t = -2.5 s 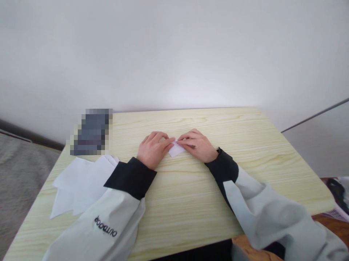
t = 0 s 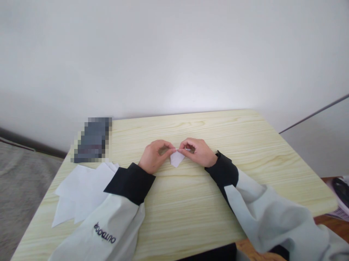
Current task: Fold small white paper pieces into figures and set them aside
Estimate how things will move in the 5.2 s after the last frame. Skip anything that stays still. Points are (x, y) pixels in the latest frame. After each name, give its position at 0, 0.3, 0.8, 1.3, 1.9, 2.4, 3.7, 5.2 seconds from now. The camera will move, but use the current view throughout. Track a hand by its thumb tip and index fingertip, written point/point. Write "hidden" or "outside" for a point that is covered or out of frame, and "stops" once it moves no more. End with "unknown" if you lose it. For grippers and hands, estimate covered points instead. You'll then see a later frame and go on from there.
small folded white paper: (177, 157) (177, 158) (176, 157) (177, 161) (176, 159) (178, 158) (176, 153) (177, 164)
left hand: (176, 150)/(174, 150) (174, 148)/(173, 153) (173, 148)/(173, 151) (176, 151)/(175, 155) (175, 149)/(175, 152) (174, 150)/(174, 155) (172, 147)/(172, 140) (176, 154)/(175, 158)
right hand: (179, 150)/(182, 151) (178, 150)/(181, 152) (179, 148)/(180, 153) (180, 154)/(180, 156) (182, 153)/(181, 154) (183, 151)/(183, 154) (183, 150)/(184, 146) (180, 156)/(180, 159)

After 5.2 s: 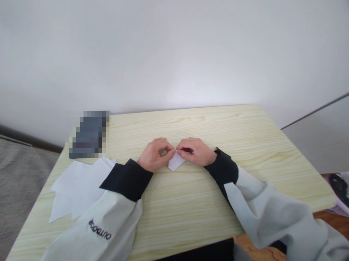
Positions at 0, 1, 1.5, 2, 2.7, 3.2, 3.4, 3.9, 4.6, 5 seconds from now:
small folded white paper: (176, 161) (179, 158) (182, 153) (179, 151) (174, 145) stops
left hand: (175, 151)/(173, 155) (174, 151)/(173, 155) (170, 151)/(171, 157) (173, 144)/(172, 149) (174, 147)/(173, 147) (173, 144)/(171, 139) (173, 145)/(173, 141) (172, 146)/(173, 140) (172, 146)/(173, 142) (172, 146)/(172, 146)
right hand: (179, 152)/(179, 155) (179, 151)/(179, 153) (182, 145)/(182, 150) (181, 145)/(180, 144) (181, 146)/(183, 144) (182, 146)/(176, 134) (181, 144)/(177, 140) (181, 143)/(178, 140) (183, 143)/(176, 142) (180, 147)/(177, 147)

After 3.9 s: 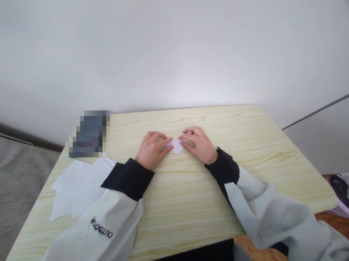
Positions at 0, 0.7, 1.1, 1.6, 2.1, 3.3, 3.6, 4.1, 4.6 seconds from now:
left hand: (172, 146)/(173, 140) (172, 146)/(173, 141) (172, 146)/(172, 146) (172, 145)/(171, 147) (170, 146)/(169, 140) (168, 145)/(171, 150) (170, 146)/(175, 147) (173, 147)/(173, 149) (168, 146)/(172, 145)
right hand: (181, 142)/(178, 140) (183, 143)/(176, 142) (180, 147)/(177, 146) (180, 146)/(179, 146) (178, 144)/(178, 139) (179, 143)/(183, 149) (180, 142)/(183, 148) (178, 148)/(178, 149) (185, 148)/(178, 149)

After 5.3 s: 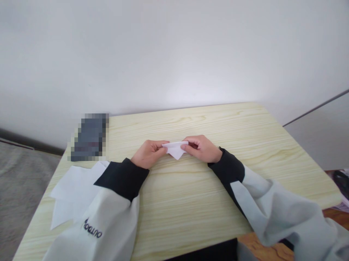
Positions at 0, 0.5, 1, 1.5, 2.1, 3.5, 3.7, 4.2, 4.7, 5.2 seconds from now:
small folded white paper: (176, 149) (176, 147) (177, 143) stops
left hand: (169, 149)/(174, 152) (176, 149)/(176, 148) (174, 145)/(173, 144) (169, 145)/(172, 144) (172, 146)/(173, 144) (171, 144)/(174, 141) (172, 144)/(174, 142) (172, 143)/(173, 143) (171, 144)/(173, 143) (174, 146)/(176, 146)
right hand: (182, 148)/(183, 151) (181, 147)/(186, 151) (183, 143)/(181, 143) (186, 143)/(182, 144) (182, 143)/(181, 143) (184, 140)/(179, 138) (184, 140)/(179, 139) (185, 141)/(178, 141) (190, 142)/(185, 148) (183, 147)/(180, 144)

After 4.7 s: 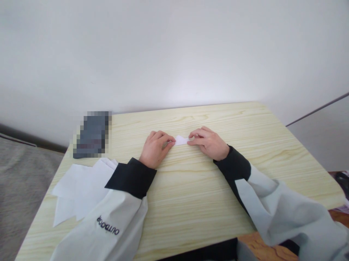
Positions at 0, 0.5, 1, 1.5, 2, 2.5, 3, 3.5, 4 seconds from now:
left hand: (173, 143)/(175, 142) (177, 145)/(178, 144) (177, 145)/(179, 145) (174, 143)/(176, 145) (167, 139)/(169, 140) (175, 143)/(175, 143) (174, 142)/(178, 137) (173, 140)/(173, 128) (173, 142)/(172, 127)
right hand: (193, 141)/(187, 147) (185, 146)/(182, 143) (184, 145)/(179, 145) (183, 145)/(179, 145) (190, 138)/(187, 138) (183, 144)/(182, 142) (185, 138)/(182, 138) stops

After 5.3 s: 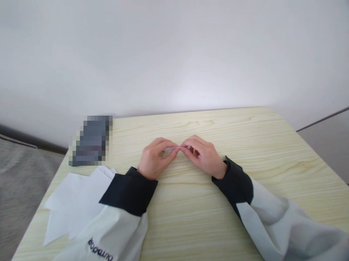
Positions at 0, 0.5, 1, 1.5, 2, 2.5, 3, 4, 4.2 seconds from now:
left hand: (177, 149)/(179, 148) (171, 147)/(175, 147) (179, 152)/(179, 152) (174, 149)/(177, 150) (169, 141)/(176, 140) (179, 149)/(178, 141) (180, 152)/(181, 152) (179, 149)/(179, 149) (179, 148)/(178, 147)
right hand: (183, 151)/(181, 150) (189, 148)/(187, 150) (186, 152)/(185, 152) (188, 150)/(187, 151) (191, 147)/(188, 146) (189, 148)/(185, 139) (183, 154)/(184, 154) (186, 150)/(187, 147) (186, 150)/(188, 147)

